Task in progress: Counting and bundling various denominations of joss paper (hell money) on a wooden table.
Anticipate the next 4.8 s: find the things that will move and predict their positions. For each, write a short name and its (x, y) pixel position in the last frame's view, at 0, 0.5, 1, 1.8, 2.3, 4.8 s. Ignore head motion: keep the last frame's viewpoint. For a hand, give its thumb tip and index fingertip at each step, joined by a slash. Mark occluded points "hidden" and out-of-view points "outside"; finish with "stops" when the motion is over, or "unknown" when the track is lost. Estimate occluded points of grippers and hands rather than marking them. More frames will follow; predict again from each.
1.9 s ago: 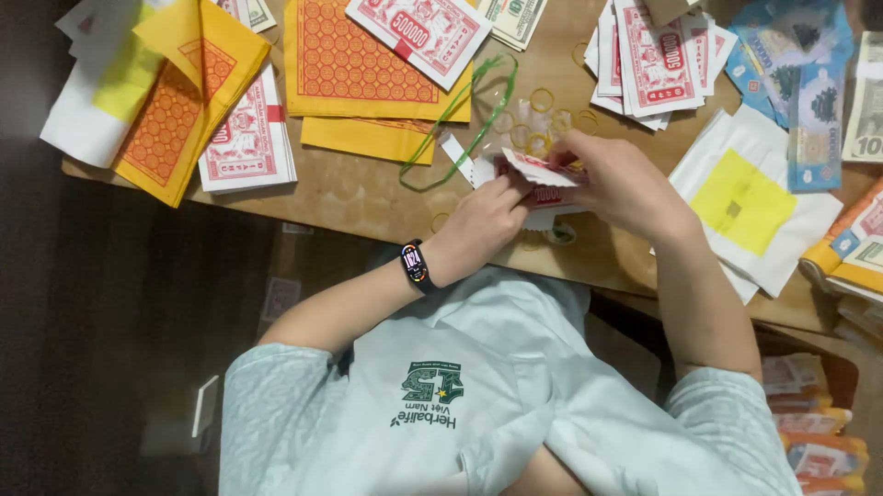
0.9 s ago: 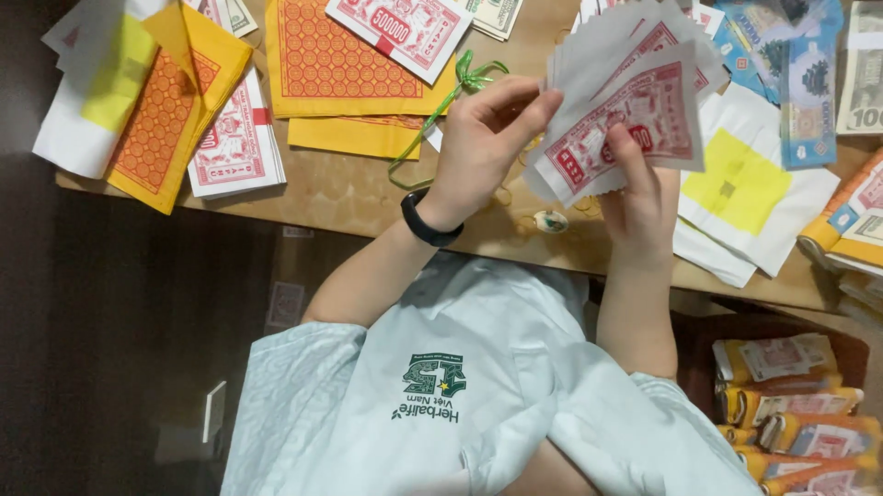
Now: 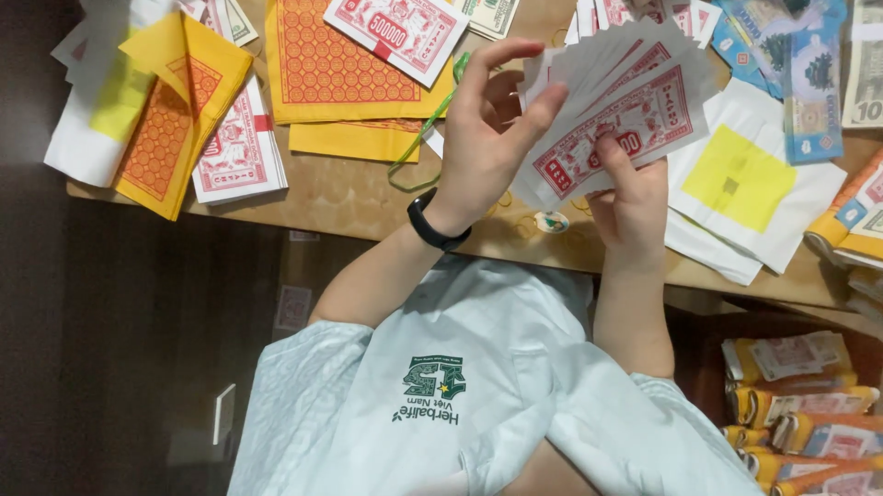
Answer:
stack of red and white 500000 joss notes: (615, 117) (618, 123) (585, 179) (533, 129) (526, 135) (526, 135)
thin batch of red and white 500000 joss notes: hidden hidden hidden (675, 99) (535, 106) hidden
left hand: (553, 93)/(536, 49) (553, 104)/(560, 76) (543, 196)/(564, 176) (528, 132)/(513, 53) (497, 101)/(487, 45) (566, 66)/(561, 49)
right hand: (605, 140)/(615, 103) (609, 145)/(616, 111) (618, 166)/(617, 78) (733, 109)/(756, 100) (572, 135)/(578, 109) unknown

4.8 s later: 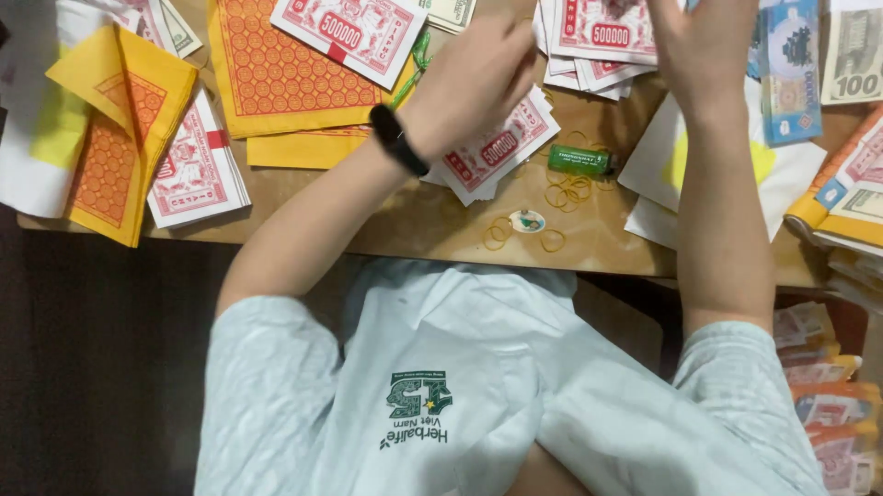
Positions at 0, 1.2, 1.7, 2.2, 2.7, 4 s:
stack of red and white 500000 joss notes: (497, 145) (574, 114) (598, 121) (592, 124) (589, 125) (596, 117)
left hand: (531, 66)/(526, 48) (522, 118)/(525, 101) (531, 97)/(543, 82) (523, 89)/(541, 80) (533, 98)/(542, 74) (492, 131)/(497, 105)

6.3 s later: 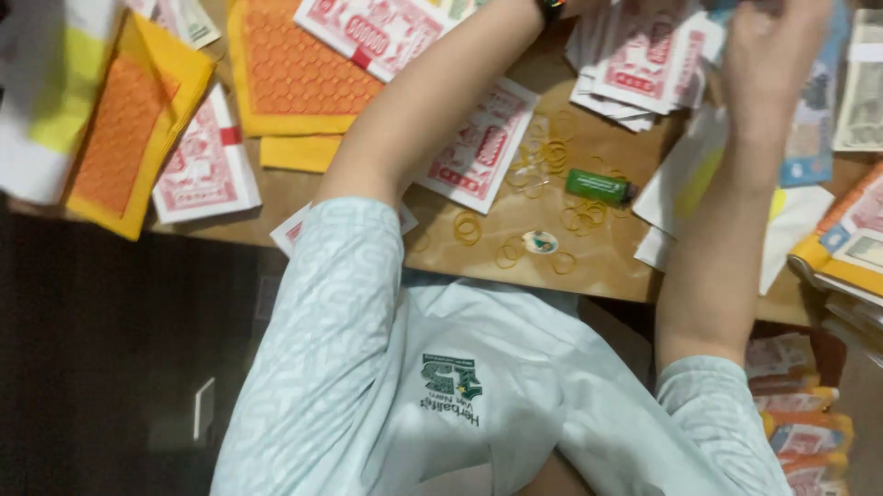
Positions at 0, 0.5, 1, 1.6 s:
stack of red and white 500000 joss notes: (479, 143) (482, 119) (518, 102) (499, 199)
right hand: (749, 23)/outside (494, 114)/(517, 55) (564, 105)/(561, 95) (506, 181)/(511, 166)

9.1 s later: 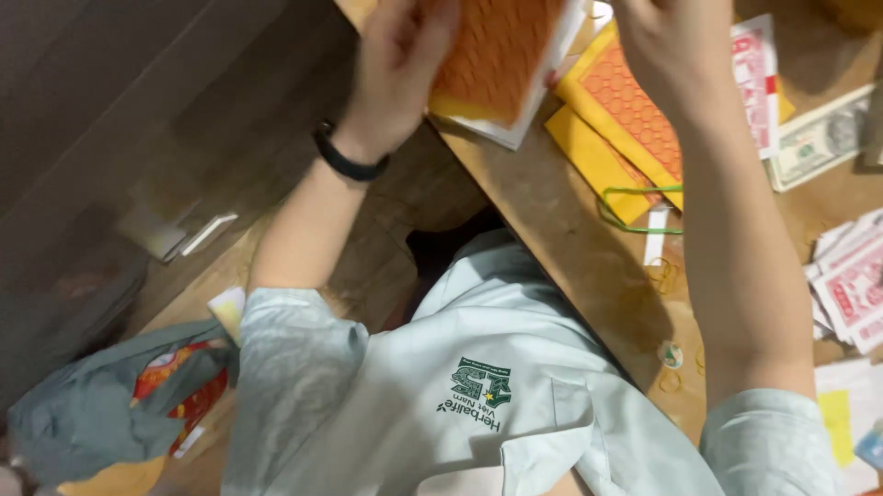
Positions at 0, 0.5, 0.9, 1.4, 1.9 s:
folded stack of orange and white-yellow joss sheets: (504, 55) (843, 269) (798, 327) (787, 335) (785, 337)
left hand: (447, 29)/outside (757, 231)/(799, 231) (759, 270)/(794, 296) (740, 267)/(776, 295) (789, 308)/(785, 303)
right hand: outside/(642, 13) outside (867, 337)/(881, 312) (861, 389)/outside (798, 360)/outside

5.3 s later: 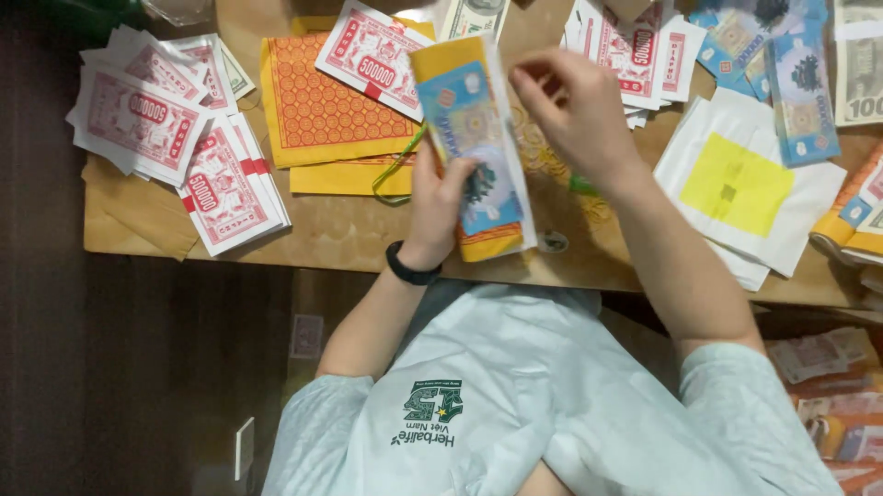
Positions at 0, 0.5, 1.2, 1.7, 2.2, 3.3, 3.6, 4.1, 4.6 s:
folded stack of orange and white-yellow joss sheets: (473, 145) (401, 130) (455, 133) (473, 152) (493, 124) (477, 134) stops
blue 500000 joss note: (470, 149) (379, 131) (413, 126) (450, 132) (490, 138) (467, 141) stops
green dollar-style joss notes: (476, 17) (495, 56) (525, 120) (480, 139) hidden hidden hidden hidden hidden
small batch of red and white joss notes: (631, 55) (631, 55) (631, 55) (631, 55) (631, 55) (601, 53) (600, 50) (601, 54) (632, 57)
left hand: (473, 155)/(468, 119) (399, 145)/(391, 108) (432, 132)/(448, 102) (477, 150)/(512, 111) (487, 157)/(469, 105) (462, 147)/(461, 103) (462, 145)/(462, 101) (462, 144)/(463, 106) (463, 147)/(466, 107)

